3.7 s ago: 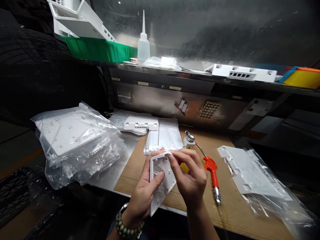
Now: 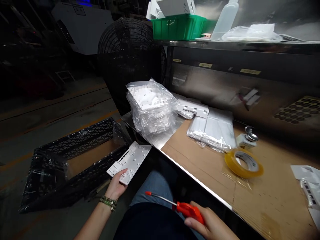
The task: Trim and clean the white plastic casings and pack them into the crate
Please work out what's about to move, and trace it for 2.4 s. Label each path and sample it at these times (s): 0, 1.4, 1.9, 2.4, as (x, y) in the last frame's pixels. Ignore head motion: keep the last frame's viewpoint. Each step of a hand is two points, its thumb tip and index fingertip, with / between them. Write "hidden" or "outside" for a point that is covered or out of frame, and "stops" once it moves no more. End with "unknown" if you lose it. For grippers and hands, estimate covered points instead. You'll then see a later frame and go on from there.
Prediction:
white plastic casing: (130, 162) hidden (234, 181) (270, 192)
red air blow gun: (189, 211) (301, 179) (296, 177) hidden
right hand: (184, 215)/(188, 218) (294, 169)/(282, 171) (294, 207)/(254, 188) outside/(310, 213)

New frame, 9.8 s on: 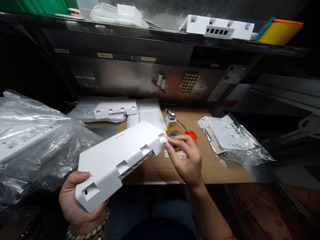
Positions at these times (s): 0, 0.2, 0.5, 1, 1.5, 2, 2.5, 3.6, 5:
white plastic casing: hidden (121, 163) (123, 164) (129, 159) (129, 157) (130, 157) (135, 156) (139, 163) (151, 154)
small white wiping pad: (165, 140) (162, 141) (164, 140) (161, 145) (130, 165) (131, 166) (170, 145) (184, 145) (191, 149)
right hand: (169, 145)/(167, 139) (165, 145)/(162, 142) (166, 144)/(163, 142) (165, 151)/(162, 143) (134, 169)/(130, 168) (135, 170)/(131, 170) (170, 149)/(173, 144) (183, 146)/(178, 144) (194, 147)/(189, 144)

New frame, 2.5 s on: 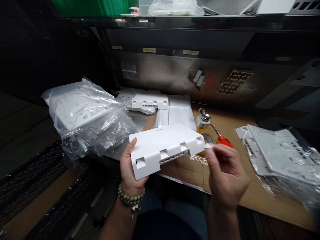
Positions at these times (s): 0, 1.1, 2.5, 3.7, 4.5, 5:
white plastic casing: (165, 148) (169, 156) (182, 151) (153, 135) (154, 144) (152, 144)
small white wiping pad: (209, 147) (220, 151) (232, 158) (168, 164) (201, 147) (201, 145)
left hand: (136, 140)/(145, 133) (113, 149)/(143, 134) (151, 135)/(164, 132) (155, 139)/(132, 121) (132, 149)/(137, 126) (128, 149)/(133, 125)
right hand: (207, 151)/(212, 146) (220, 152)/(212, 149) (237, 156)/(228, 151) (171, 170)/(167, 165) (206, 154)/(204, 149) (205, 149)/(203, 145)

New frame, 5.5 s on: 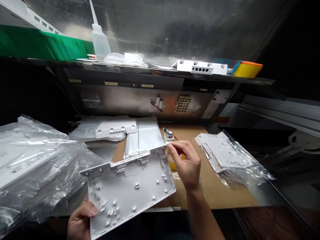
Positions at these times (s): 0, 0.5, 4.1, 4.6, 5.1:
white plastic casing: (127, 180) (136, 184) hidden hidden (182, 175)
red air blow gun: hidden hidden outside (196, 155) (197, 154)
right hand: (171, 148)/(169, 145) (169, 152)/(168, 149) outside (195, 150)/(197, 152) (210, 174)/(198, 172)

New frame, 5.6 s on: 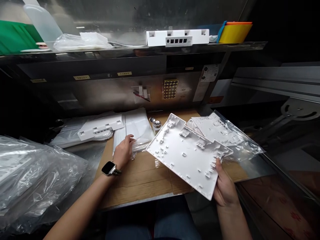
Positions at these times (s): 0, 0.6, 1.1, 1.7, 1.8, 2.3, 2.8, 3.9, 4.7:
white plastic casing: (186, 155) (158, 152) (158, 151) (158, 152) (158, 152) (159, 147) (157, 152) outside outside
clear plastic bag: (135, 130) (129, 133) (128, 134) (129, 136) (129, 135) (129, 140) (130, 139) (70, 182) outside
left hand: (134, 141)/(134, 137) (138, 138)/(136, 137) (136, 137)/(134, 133) (135, 134)/(134, 131) (136, 134)/(135, 129) (133, 129)/(146, 120) (135, 125)/(146, 113) outside outside
right hand: (216, 157)/(204, 152) (168, 165)/(166, 164) (166, 164)/(166, 163) (165, 166)/(166, 162) (165, 166)/(166, 163) (167, 170)/(167, 164) (164, 172)/(165, 163) outside outside

